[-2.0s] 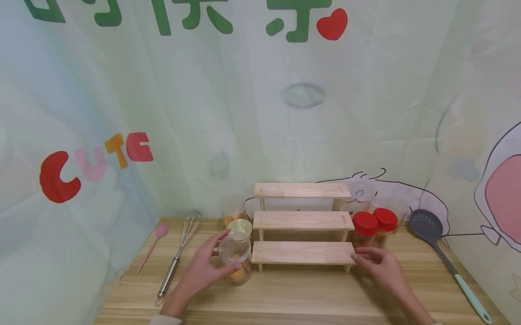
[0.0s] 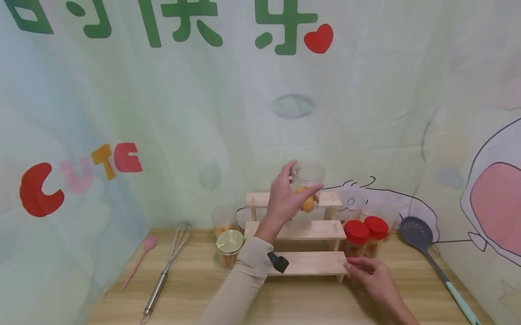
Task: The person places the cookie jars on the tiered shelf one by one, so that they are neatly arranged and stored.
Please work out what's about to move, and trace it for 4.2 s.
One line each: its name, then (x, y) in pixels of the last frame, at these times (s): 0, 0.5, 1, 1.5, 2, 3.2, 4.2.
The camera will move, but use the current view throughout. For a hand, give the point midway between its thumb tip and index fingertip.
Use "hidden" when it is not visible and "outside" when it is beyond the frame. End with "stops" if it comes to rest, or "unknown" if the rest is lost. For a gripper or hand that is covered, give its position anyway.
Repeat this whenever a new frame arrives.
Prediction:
wide clear jar of round brown cookies: (308, 187) (315, 183) (321, 181) stops
left hand: (298, 173) (306, 173) (307, 189) (304, 192) (274, 210) (220, 240) (223, 248)

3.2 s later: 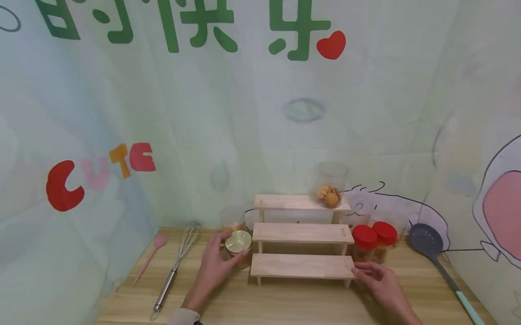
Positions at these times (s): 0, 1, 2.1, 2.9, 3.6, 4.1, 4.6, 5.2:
gold-lidded cookie jar: (239, 247) (238, 248) (248, 214) (297, 192) (300, 189) stops
left hand: (229, 240) (231, 248) (238, 213) (285, 190) (286, 191) (287, 193) (273, 205) (221, 215)

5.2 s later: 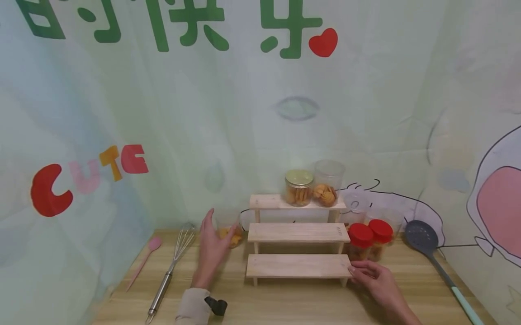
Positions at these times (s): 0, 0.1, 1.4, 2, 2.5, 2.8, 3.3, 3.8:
wide clear jar of yellow cookies: (230, 228) (230, 228) (226, 220) (231, 200) (251, 186) (267, 187) (271, 183) (271, 184)
left hand: (216, 216) (216, 218) (219, 222) (224, 201) (244, 189) (258, 188) (262, 187) (254, 192)

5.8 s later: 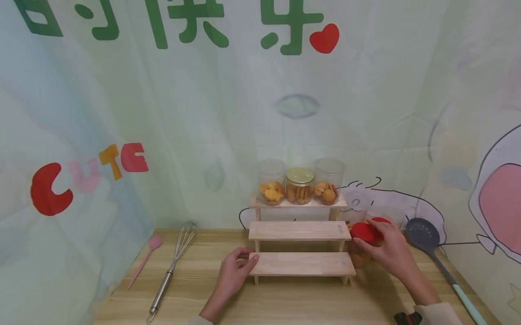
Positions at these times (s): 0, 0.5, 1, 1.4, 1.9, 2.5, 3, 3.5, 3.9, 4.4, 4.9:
red-lidded cookie jar: (361, 244) (367, 231) (347, 220) (312, 217) (290, 213) (287, 213) stops
red-lidded cookie jar: (381, 223) (381, 223) (381, 223) (381, 223) (381, 223) (381, 223) (381, 223) (381, 223) (375, 236) stops
right hand: (349, 228) (357, 216) (337, 206) (304, 202) (281, 197) (280, 200) (311, 221) (354, 220) (372, 223) (370, 227) (369, 230)

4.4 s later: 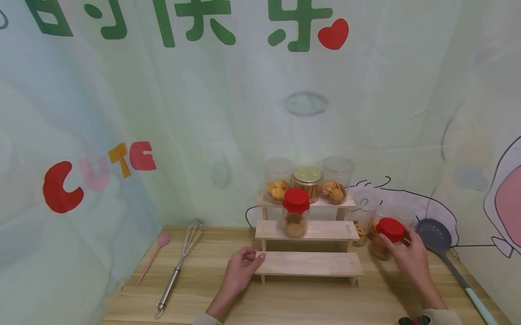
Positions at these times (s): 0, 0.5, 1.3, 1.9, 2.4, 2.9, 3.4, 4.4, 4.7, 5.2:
red-lidded cookie jar: (387, 238) (387, 238) (388, 232) (368, 218) (332, 220) (317, 214) (312, 212) stops
right hand: (379, 227) (378, 230) (378, 222) (359, 206) (322, 207) (307, 203) (302, 202) (383, 201) (390, 205) (393, 210)

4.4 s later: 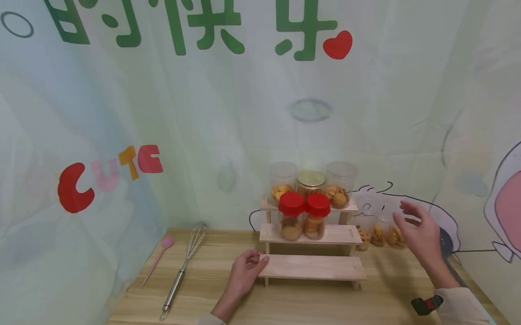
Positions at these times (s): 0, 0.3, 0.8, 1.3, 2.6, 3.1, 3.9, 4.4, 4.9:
small cookie jar with translucent lid: (398, 233) (398, 233) (401, 230) (402, 230) (390, 223) (365, 220) (339, 218) stops
right hand: (385, 206) (392, 210) (395, 215) (395, 217) (380, 209) (355, 206) (328, 205) (334, 215) (362, 223)

